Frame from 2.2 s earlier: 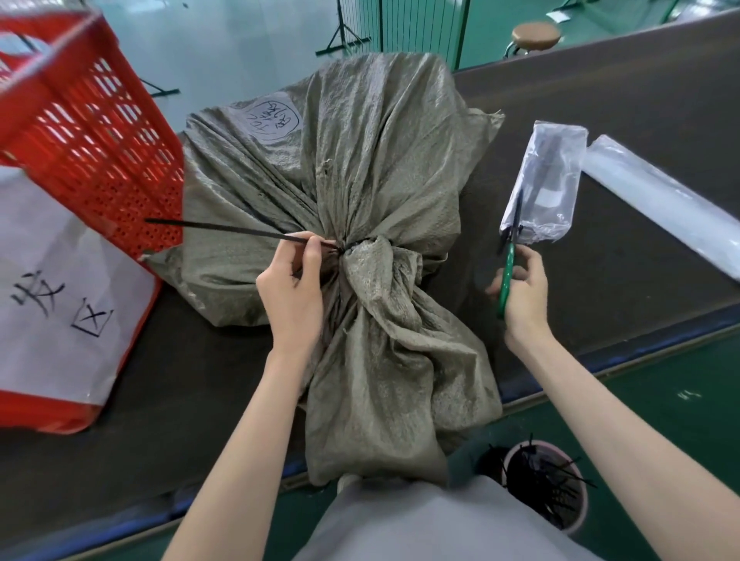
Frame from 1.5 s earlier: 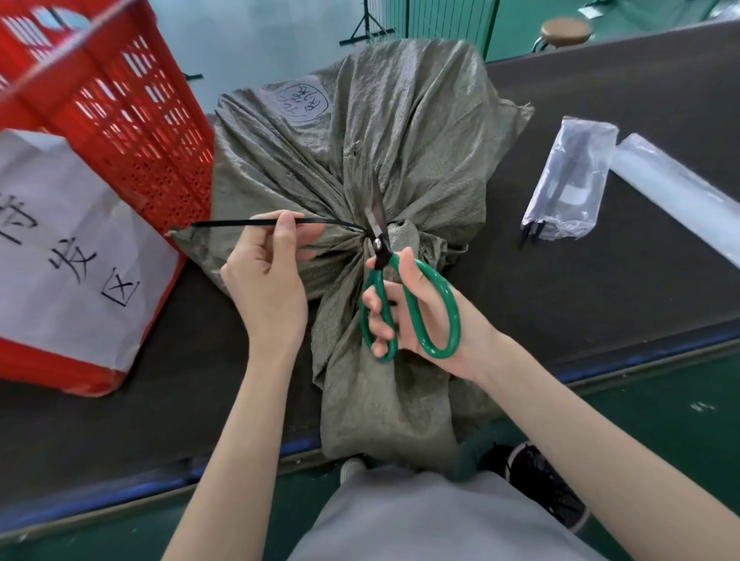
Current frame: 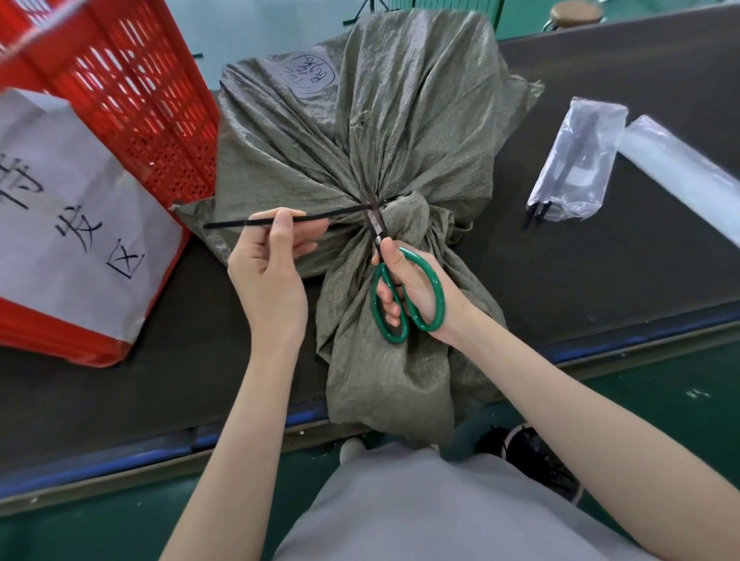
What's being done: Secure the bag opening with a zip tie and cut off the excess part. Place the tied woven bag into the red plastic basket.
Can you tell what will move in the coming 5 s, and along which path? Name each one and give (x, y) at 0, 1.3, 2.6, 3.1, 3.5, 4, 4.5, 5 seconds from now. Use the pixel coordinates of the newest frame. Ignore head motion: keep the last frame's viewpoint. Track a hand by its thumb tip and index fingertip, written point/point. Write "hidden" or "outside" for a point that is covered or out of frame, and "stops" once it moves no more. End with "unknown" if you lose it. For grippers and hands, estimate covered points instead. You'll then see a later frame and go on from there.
green-handled scissors: (393, 266) (549, 244) (536, 263) stops
black zip tie tail: (289, 219) (384, 239) (514, 268) (674, 398) (651, 492) hidden hidden hidden
left hand: (278, 214)/(302, 216) (363, 230)/(386, 235) (511, 272)/(519, 258) (514, 346)/(518, 323) (509, 345)/(515, 326) (508, 341)/(517, 327) (516, 321)/(530, 305) (417, 261)/(429, 240)
right hand: (381, 237)/(371, 261) (536, 252)/(544, 239) (580, 299)/(571, 310) (665, 455)/(669, 456) (664, 525)/(647, 521) (648, 499)/(631, 506) (624, 405)/(609, 404) (518, 262)/(513, 259)

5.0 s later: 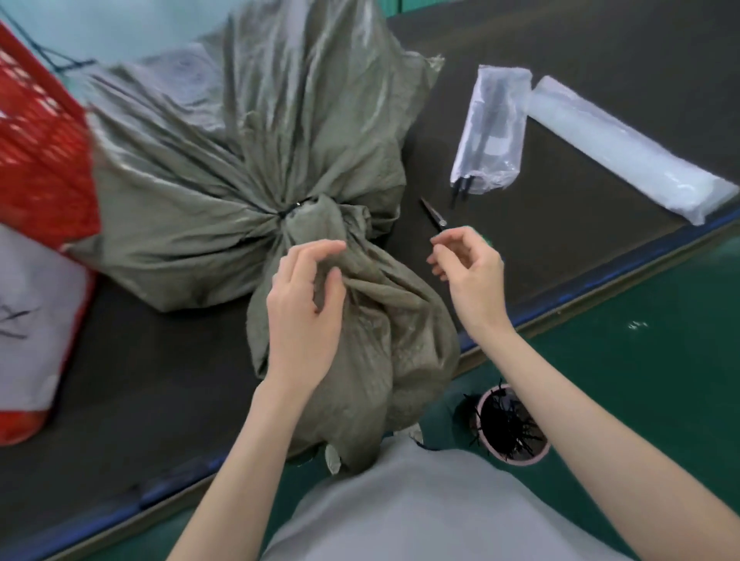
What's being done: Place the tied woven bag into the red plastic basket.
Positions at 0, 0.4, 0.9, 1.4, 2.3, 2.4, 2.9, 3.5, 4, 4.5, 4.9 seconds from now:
gray-green woven bag: (283, 191) (283, 191) (283, 191) (283, 191) (283, 191) (283, 191) (283, 191) (283, 191) (283, 191) (283, 191) outside
left hand: (331, 269)/(340, 245) (205, 261)/(194, 233) (145, 219)/(106, 227) (141, 236)/(144, 241) (108, 274)/(76, 246) (77, 255)/(45, 227) outside outside outside outside outside
right hand: (439, 248)/(433, 246) (368, 184)/(387, 156) (343, 108)/(375, 117) (355, 135)/(373, 134) (391, 181)/(395, 170) (393, 171)/(398, 163) (384, 87)/(385, 71) outside outside outside outside

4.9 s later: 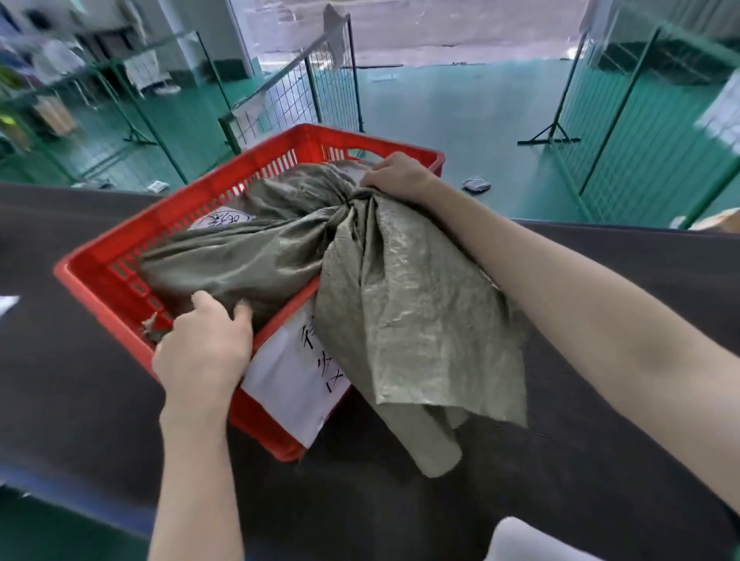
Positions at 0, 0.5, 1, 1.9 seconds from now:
gray-green woven bag: (341, 249) (341, 252) (325, 253) (285, 234)
left hand: (239, 296)/(204, 311) (268, 306)/(274, 303) (303, 271)/(291, 264) (307, 274)/(307, 261)
right hand: (360, 179)/(365, 189) (372, 229)/(403, 173) (375, 234)/(410, 209) (325, 228)/(318, 225)

